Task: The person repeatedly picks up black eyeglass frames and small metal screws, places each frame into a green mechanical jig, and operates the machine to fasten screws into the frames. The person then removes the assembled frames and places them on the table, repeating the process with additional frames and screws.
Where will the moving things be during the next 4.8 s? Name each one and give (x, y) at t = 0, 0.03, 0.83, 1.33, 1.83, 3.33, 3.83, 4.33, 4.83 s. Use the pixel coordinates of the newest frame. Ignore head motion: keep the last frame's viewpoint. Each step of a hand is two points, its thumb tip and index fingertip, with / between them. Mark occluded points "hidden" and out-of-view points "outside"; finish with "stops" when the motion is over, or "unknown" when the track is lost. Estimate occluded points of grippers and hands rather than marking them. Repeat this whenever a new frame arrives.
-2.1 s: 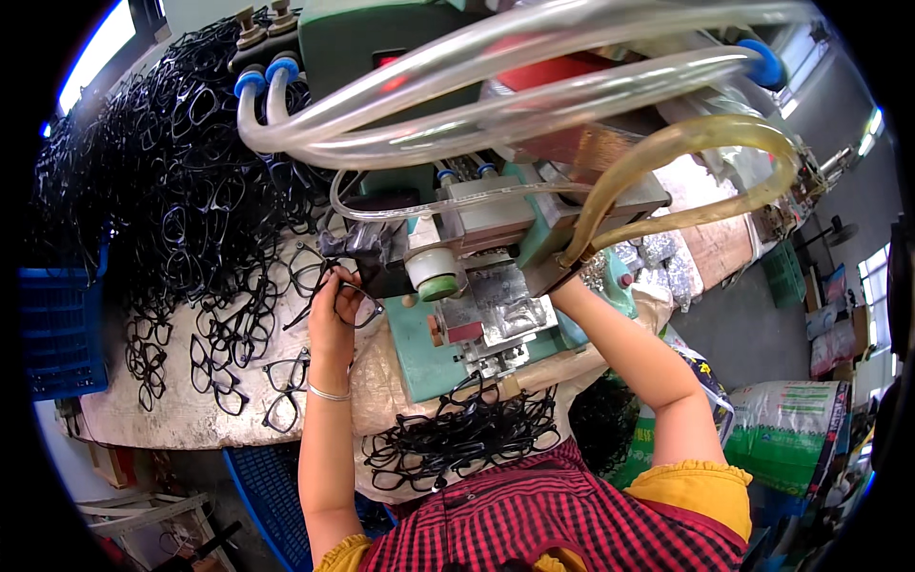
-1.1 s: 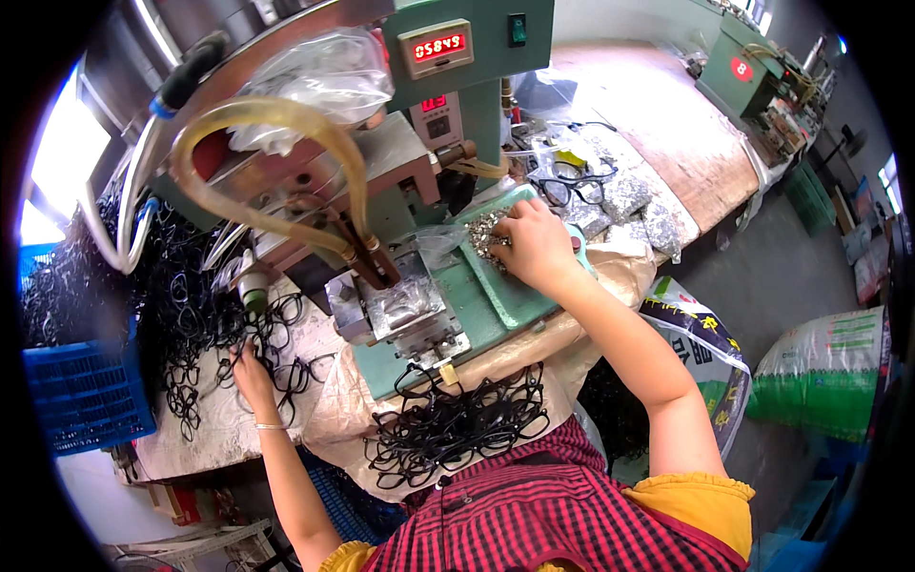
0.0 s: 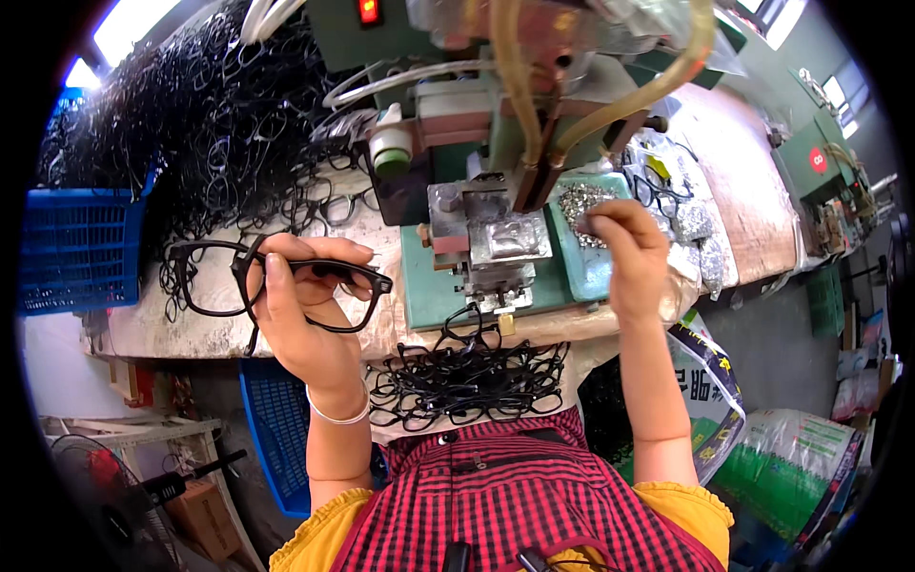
black eyeglass frame: (279, 283) (281, 276) (285, 216) (507, 309) (506, 312) (506, 312) hidden hidden hidden
black eyeglass frame: hidden hidden hidden (310, 299) (310, 299) (311, 282) (525, 320) (517, 314) (517, 314)
bunch of black eyeglass frames: (469, 380) (469, 380) (469, 380) (469, 380) (469, 380) (469, 380) (469, 380) (469, 380) (575, 382)
left hand: (269, 252)/(306, 242) (273, 244)/(311, 235) (305, 189)/(356, 172) (517, 292)/(534, 315) (491, 332)/(523, 362) (282, 236)/(291, 229) (500, 339)/(523, 337) (469, 325)/(472, 309) (557, 428)/(560, 373)
right hand: (598, 224)/(596, 218) (581, 222)/(579, 215) (511, 233)/(537, 176) (613, 216)/(620, 214) (565, 203)/(570, 200) (522, 223)/(542, 180) (588, 220)/(599, 180) (596, 243)/(604, 239) (600, 230)/(595, 221)

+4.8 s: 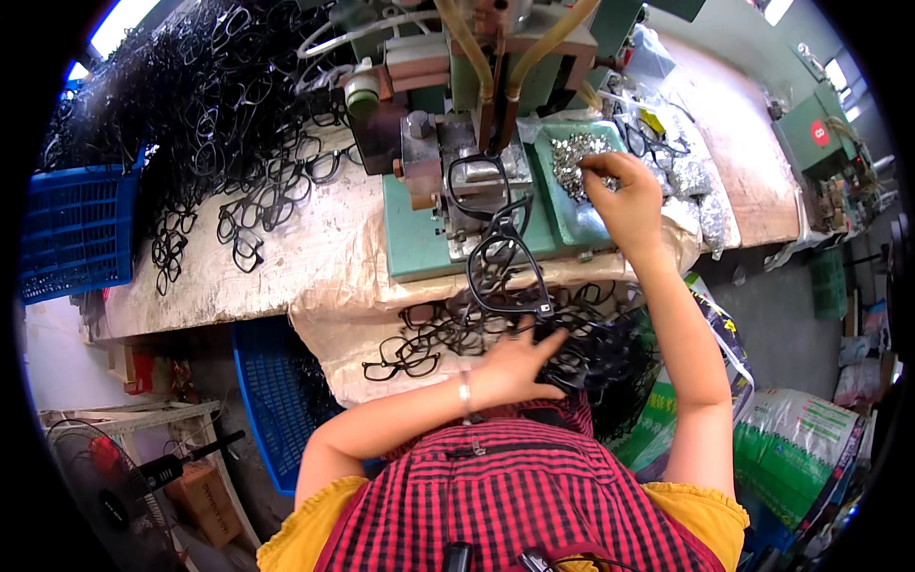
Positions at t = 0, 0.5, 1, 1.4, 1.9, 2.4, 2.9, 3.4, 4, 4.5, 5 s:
black eyeglass frame: (496, 236) (496, 236) (498, 238) (366, 281) (279, 89) hidden hidden hidden hidden hidden hidden
black eyeglass frame: hidden hidden hidden hidden (294, 77) (478, 245) (490, 235) (494, 236) (494, 236) (494, 236) hidden
black eyeglass frame: hidden hidden hidden hidden hidden (240, 243) (240, 243) (240, 243) (240, 243) (233, 180) (356, 229)
left hand: (553, 392)/(556, 333) (440, 334)/(426, 283) (501, 286)/(513, 280) (391, 279)/(397, 258) (294, 125)/(281, 81) (454, 260)/(479, 229) (469, 268)/(497, 239) (434, 468)/(457, 450) (229, 237)/(225, 258) (224, 184)/(237, 176) (413, 208)/(415, 202)
right hand: (592, 176)/(587, 167) (622, 237)/(623, 226) (515, 159)/(537, 120) (500, 147)/(524, 110) (484, 158)/(518, 121) (525, 181)/(541, 110) (590, 191)/(600, 185) (588, 170)/(598, 174) (587, 188)/(589, 179) (509, 158)/(515, 139) (509, 175)/(531, 108)

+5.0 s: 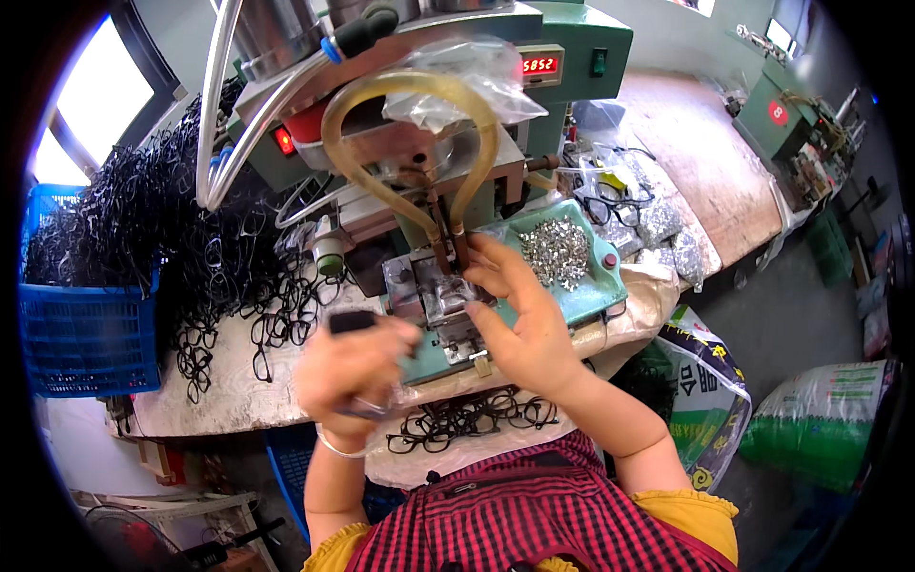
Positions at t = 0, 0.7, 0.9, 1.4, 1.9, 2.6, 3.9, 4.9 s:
black eyeglass frame: (365, 379) (468, 360) (468, 360) (468, 360) (468, 360) hidden hidden hidden
black eyeglass frame: hidden hidden hidden (314, 337) (319, 331) (476, 358) (491, 357) hidden
black eyeglass frame: hidden hidden hidden hidden hidden (312, 343) (319, 340) (442, 365)
left hand: (402, 356)/(402, 352) (444, 417)/(444, 403) (245, 388)/(239, 379) (276, 339)/(272, 349) (317, 323)/(320, 316) (474, 369)/(479, 357) (305, 321)/(303, 317) (457, 378)/(465, 364)
right hand: (475, 300)/(482, 236) (560, 256)/(564, 250) (564, 253)/(564, 243) (614, 290)/(613, 280) (476, 275)/(493, 234) (564, 252)/(572, 217) (619, 275)/(618, 265) (506, 271)/(517, 220)

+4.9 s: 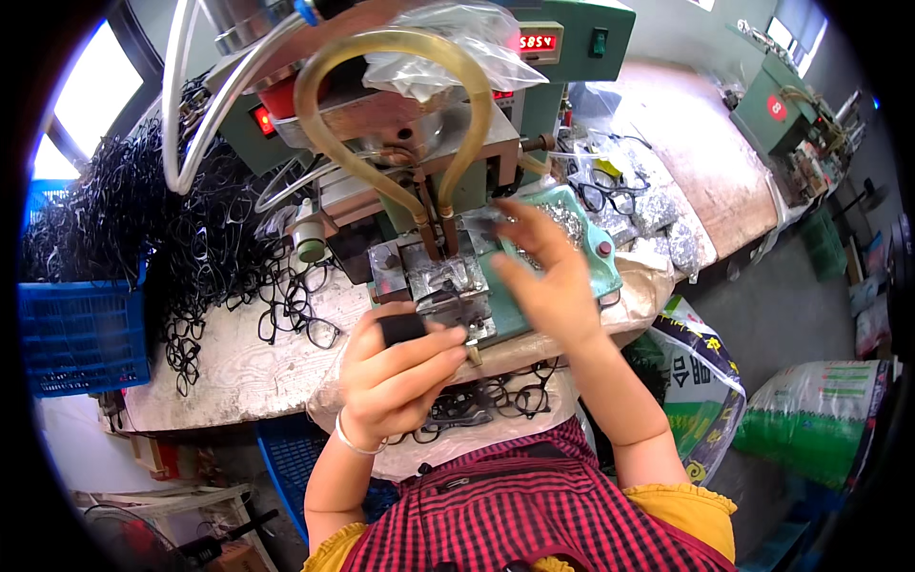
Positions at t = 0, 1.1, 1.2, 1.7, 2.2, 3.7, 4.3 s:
black eyeglass frame: (436, 350) (468, 343) (468, 343) (468, 343) hidden hidden hidden
black eyeglass frame: (307, 326) (307, 326) (307, 326) (318, 305) (396, 390) (212, 223) (462, 341)
left hand: (451, 364)/(460, 350) (292, 323)/(293, 304) (270, 319)/(272, 304) (314, 310)/(312, 304) (372, 378)/(363, 368) (301, 274)/(298, 251) (470, 353)/(481, 340)
right hand: (505, 256)/(517, 203) (551, 255)/(551, 245) (588, 270)/(589, 261) (487, 262)/(493, 236) (453, 263)/(467, 219) (447, 269)/(473, 218) (578, 244)/(582, 223)

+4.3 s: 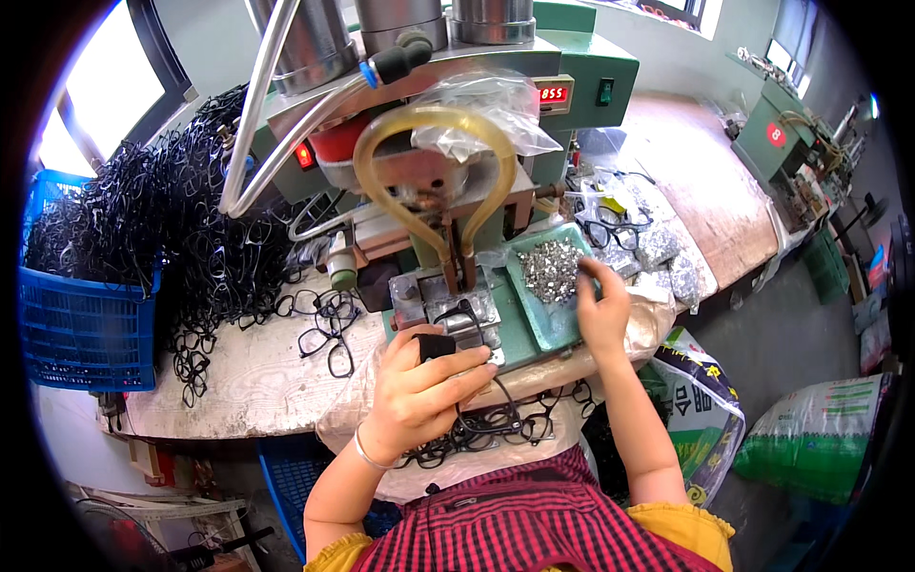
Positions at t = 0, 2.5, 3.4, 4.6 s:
black eyeglass frame: (335, 345) (287, 307) (464, 363) (468, 376)
black eyeglass frame: hidden hidden (333, 330) (318, 320)
left hand: (477, 381)/(488, 368) (335, 294)/(313, 288) (468, 376)/(479, 358) (318, 305)/(309, 310)
right hand: (577, 278)/(581, 258) (461, 302)/(478, 258) (540, 251)/(543, 240) (527, 311)/(527, 294)

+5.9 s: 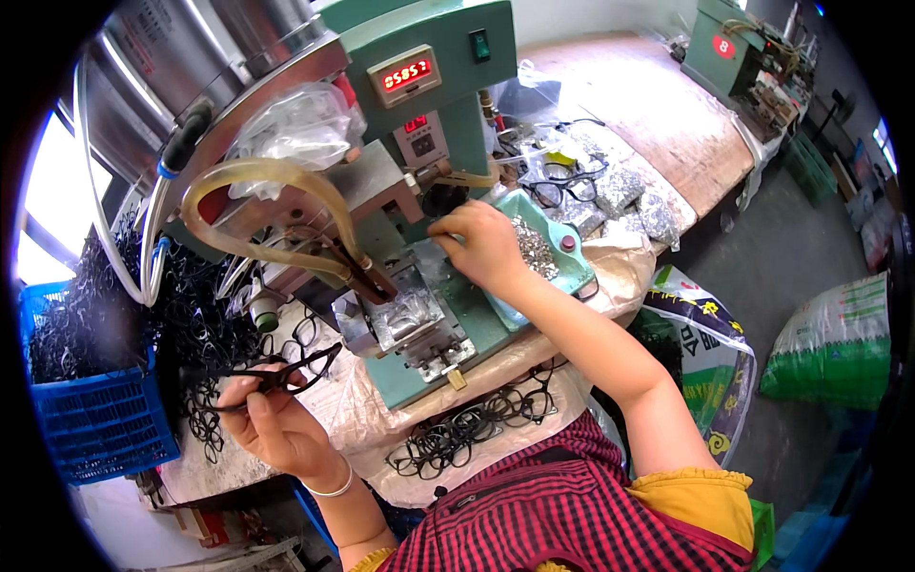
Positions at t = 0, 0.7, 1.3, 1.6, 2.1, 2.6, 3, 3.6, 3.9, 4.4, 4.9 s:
black eyeglass frame: (269, 380) (219, 438) (281, 384) (262, 325) (283, 349) (428, 370) (432, 374) (432, 374) (432, 374) (432, 374) hidden
black eyeglass frame: hidden hidden hidden hidden hidden (301, 360) (301, 360) (316, 362) (258, 381) (297, 369) (423, 381)
left hand: (250, 399)/(247, 379) (219, 447)/(213, 428) (273, 405)/(267, 387) (253, 348)/(248, 329) (280, 361)/(275, 348) (431, 385)/(434, 373) (360, 413)/(343, 396) (313, 355)/(309, 358) (249, 367)/(255, 361) (284, 363)/(273, 351) (436, 394)/(437, 381)
right hand: (448, 235)/(444, 230) (525, 252)/(530, 247) (424, 289)/(421, 273) (412, 301)/(419, 257) (413, 324)/(429, 248) (515, 254)/(517, 240) (461, 260)/(460, 260) (519, 239)/(519, 230) (563, 289)/(563, 278) (424, 294)/(430, 244) (502, 263)/(497, 227)

